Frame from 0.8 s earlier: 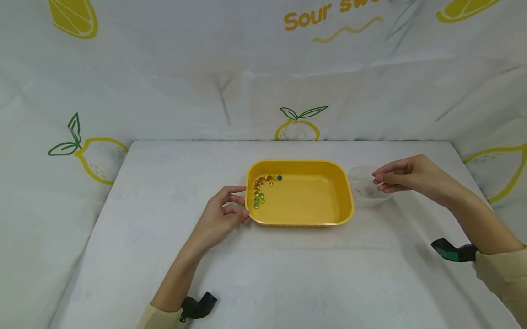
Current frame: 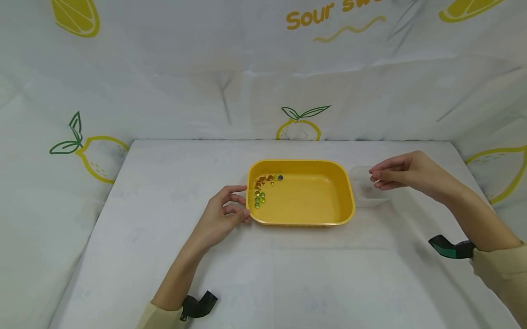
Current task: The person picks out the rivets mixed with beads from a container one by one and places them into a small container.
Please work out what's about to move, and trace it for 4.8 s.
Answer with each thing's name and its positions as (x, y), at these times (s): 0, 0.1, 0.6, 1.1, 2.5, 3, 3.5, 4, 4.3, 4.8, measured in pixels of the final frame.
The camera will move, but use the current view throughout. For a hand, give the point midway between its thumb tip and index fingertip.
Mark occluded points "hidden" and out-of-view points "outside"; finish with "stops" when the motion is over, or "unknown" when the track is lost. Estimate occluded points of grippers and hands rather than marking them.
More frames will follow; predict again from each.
right hand: (382, 175) (383, 174) (376, 171) (357, 168) (305, 167) (296, 168) (288, 173) (281, 175) (279, 178) (272, 180)

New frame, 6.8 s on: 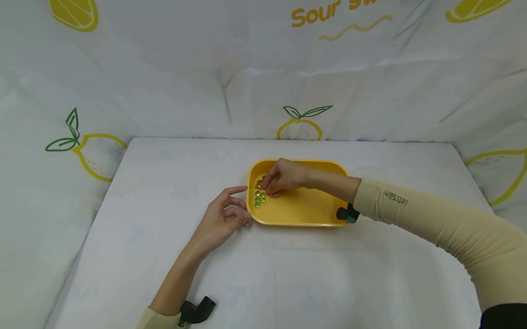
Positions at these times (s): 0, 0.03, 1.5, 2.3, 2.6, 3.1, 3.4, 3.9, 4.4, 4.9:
small metal rivet: hidden hidden hidden (313, 171) (334, 168) (351, 169) (355, 169) (362, 172) (368, 174) (371, 179)
right hand: (272, 192) (272, 192) (282, 179) (323, 172) (343, 168) (361, 168) (366, 169) (373, 172) (379, 175) (383, 180)

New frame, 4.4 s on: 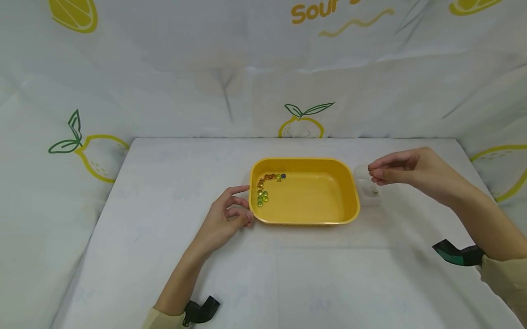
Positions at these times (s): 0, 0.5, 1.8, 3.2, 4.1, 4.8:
small metal rivet: (371, 171) (374, 176) (377, 179) (361, 180) stops
right hand: (382, 172) (386, 177) (388, 180) (386, 180) (381, 173) (357, 167)

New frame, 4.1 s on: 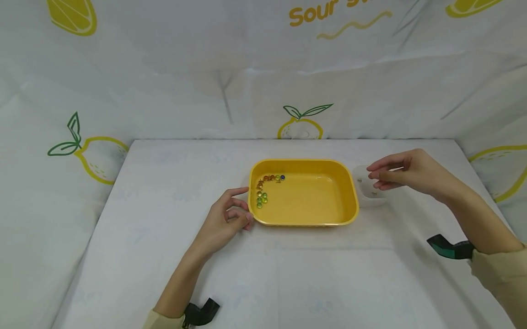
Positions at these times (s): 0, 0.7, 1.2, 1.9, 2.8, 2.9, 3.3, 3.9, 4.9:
right hand: (380, 174) (356, 168) (336, 168) (319, 168) (301, 170) (299, 171) (293, 172) (280, 177) (268, 186)

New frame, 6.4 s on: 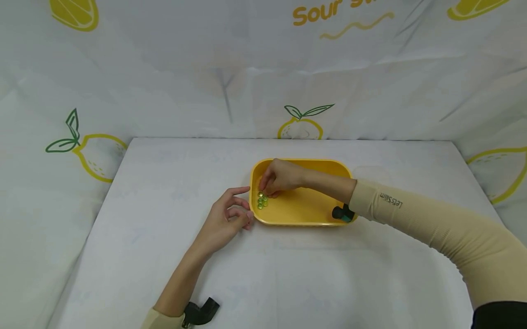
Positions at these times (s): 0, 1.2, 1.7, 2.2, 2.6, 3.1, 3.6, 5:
small metal rivet: hidden hidden hidden hidden hidden hidden (271, 196) (277, 178)
right hand: (269, 194) (271, 198) (272, 198) (272, 197) (271, 199) (275, 197) (279, 198) (284, 180)

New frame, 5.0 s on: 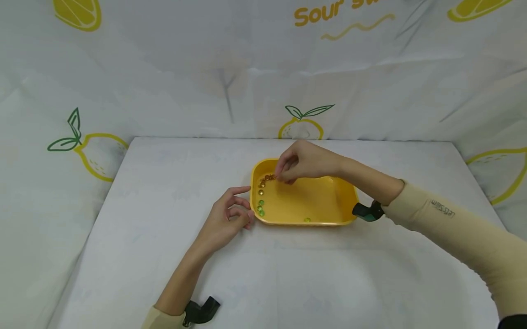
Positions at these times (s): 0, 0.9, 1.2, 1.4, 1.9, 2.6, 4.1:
small metal rivet: (278, 177) (295, 168) (305, 165) (312, 164) (332, 165) (358, 168) (378, 176)
right hand: (285, 180) (303, 170) (313, 168) (321, 167) (341, 167) (368, 168) (389, 176)

